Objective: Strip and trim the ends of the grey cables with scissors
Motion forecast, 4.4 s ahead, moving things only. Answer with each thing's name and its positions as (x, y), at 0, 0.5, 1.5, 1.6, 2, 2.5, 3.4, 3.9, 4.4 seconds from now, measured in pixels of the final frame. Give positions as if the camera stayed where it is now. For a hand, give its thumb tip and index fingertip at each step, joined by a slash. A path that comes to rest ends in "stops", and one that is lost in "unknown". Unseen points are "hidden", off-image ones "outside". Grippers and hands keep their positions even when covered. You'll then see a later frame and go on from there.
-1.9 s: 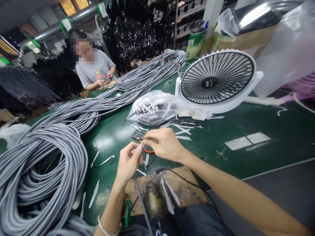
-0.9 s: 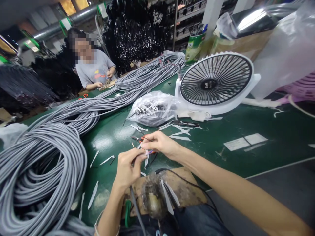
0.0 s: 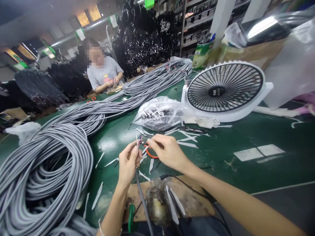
grey cable: (139, 187) (143, 189) (143, 189) (143, 189) (141, 192) (142, 193) (140, 197) (136, 186) (134, 185)
left hand: (140, 146)/(142, 141) (149, 150)/(150, 147) (149, 150)/(150, 158) (150, 150)/(151, 158) (145, 150)/(149, 152) (150, 152)/(149, 162) (139, 150)/(144, 146) (133, 144)/(138, 147) (134, 143)/(136, 146)
right hand: (149, 139)/(155, 151) (153, 133)/(153, 143) (152, 133)/(153, 136) (149, 140)/(147, 134) (148, 148)/(149, 154) (152, 137)/(145, 135) (142, 151)/(152, 160) (156, 148)/(153, 146) (156, 151)/(155, 149)

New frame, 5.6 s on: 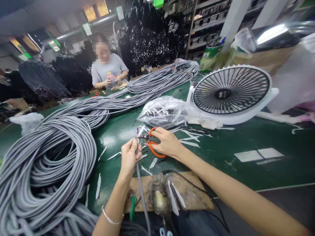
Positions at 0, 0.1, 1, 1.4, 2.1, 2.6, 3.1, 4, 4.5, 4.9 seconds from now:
orange-handled scissors: (152, 141) (152, 142) (160, 131) (158, 136) (159, 136) (155, 142) (157, 142) (156, 147) (162, 144) (165, 146)
grey cable: (139, 177) (139, 177) (147, 174) (145, 178) (142, 174) (141, 172) (143, 172) (139, 176) (126, 210) outside
left hand: (141, 137)/(138, 146) (141, 137)/(138, 146) (154, 145)/(150, 143) (147, 136)/(147, 137) (144, 137)/(142, 138) (143, 141)/(136, 144) (145, 143)/(141, 147) (144, 143)/(138, 148) (130, 196)/(134, 187) outside
right hand: (146, 142)/(147, 137) (146, 143)/(148, 137) (146, 135)/(154, 134) (147, 138)/(153, 139) (146, 140)/(154, 139) (144, 143)/(157, 146) (144, 146)/(158, 149) (151, 145)/(157, 151) (164, 144)/(165, 144) (147, 153)/(146, 156)

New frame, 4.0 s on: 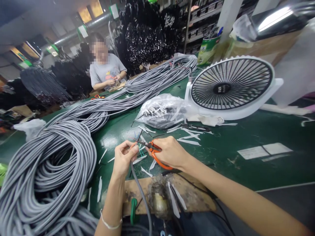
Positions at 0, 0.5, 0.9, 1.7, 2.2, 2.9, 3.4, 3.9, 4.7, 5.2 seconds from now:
orange-handled scissors: (153, 149) (161, 145) (163, 142) stops
grey cable: (137, 180) (125, 216) outside hidden hidden hidden hidden hidden hidden hidden
grey cable: hidden hidden hidden hidden hidden (100, 200) (133, 194) (132, 173) (141, 182) (138, 181)
left hand: (140, 146)/(135, 151) (127, 201)/(133, 191) outside (103, 181)/(109, 176) (115, 148)/(113, 147) (96, 219)/(101, 203) outside (132, 137)/(133, 137) (155, 145)/(153, 147) (146, 142)/(147, 141)
right hand: (149, 147)/(156, 152) (163, 144)/(165, 144) (146, 155)/(145, 158) (146, 156)/(147, 159) (138, 158)/(136, 157) (132, 177)/(130, 169) (134, 193)/(128, 191) (137, 188)/(133, 192) (148, 134)/(150, 138) (147, 138)/(148, 134)

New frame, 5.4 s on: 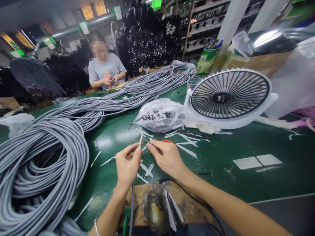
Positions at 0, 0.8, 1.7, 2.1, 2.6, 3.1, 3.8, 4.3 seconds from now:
right hand: (147, 144)/(145, 149) (144, 147)/(147, 160) (145, 149)/(149, 158) (147, 146)/(152, 157) (148, 145)/(153, 157) (146, 152)/(150, 163) (145, 150)/(150, 164) (147, 143)/(152, 154)

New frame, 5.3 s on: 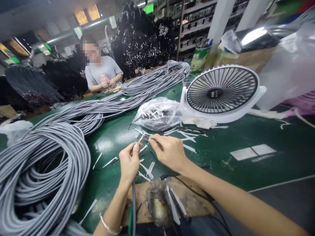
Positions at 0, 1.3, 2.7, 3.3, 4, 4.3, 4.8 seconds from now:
grey cable: (134, 187) (142, 185) (140, 182) (138, 184) (142, 184) (141, 184) (139, 180)
left hand: (139, 143)/(144, 147) (143, 141)/(139, 144) (144, 143)/(142, 155) (147, 145)/(149, 147) (141, 142)/(139, 150) (138, 140)/(136, 146) (149, 145)/(145, 152)
right hand: (149, 138)/(148, 142) (144, 142)/(142, 145) (147, 141)/(148, 148) (148, 133)/(148, 135) (146, 139)/(148, 145) (146, 137)/(149, 142) (150, 133)/(150, 138)

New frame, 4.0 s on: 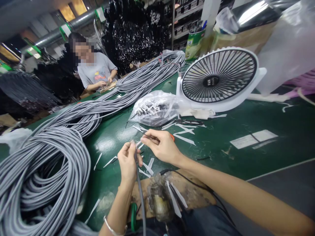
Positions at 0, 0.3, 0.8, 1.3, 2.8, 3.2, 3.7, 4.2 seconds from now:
grey cable: (139, 184) (139, 184) (136, 181) (135, 178) (137, 196) (132, 192) (130, 188) (134, 189)
left hand: (137, 141)/(136, 149) (133, 140)/(132, 146) (144, 144)/(142, 150) (137, 144)/(138, 155) (138, 148)/(129, 143) (142, 150)/(147, 147) (131, 146)/(136, 150) (141, 149)/(144, 153)
right hand: (141, 138)/(144, 143) (141, 135)/(145, 140) (144, 131)/(145, 136) (149, 133)/(141, 134) (142, 140)/(140, 142) (145, 142)/(148, 150) (142, 138)/(146, 149) (142, 139)/(147, 150)

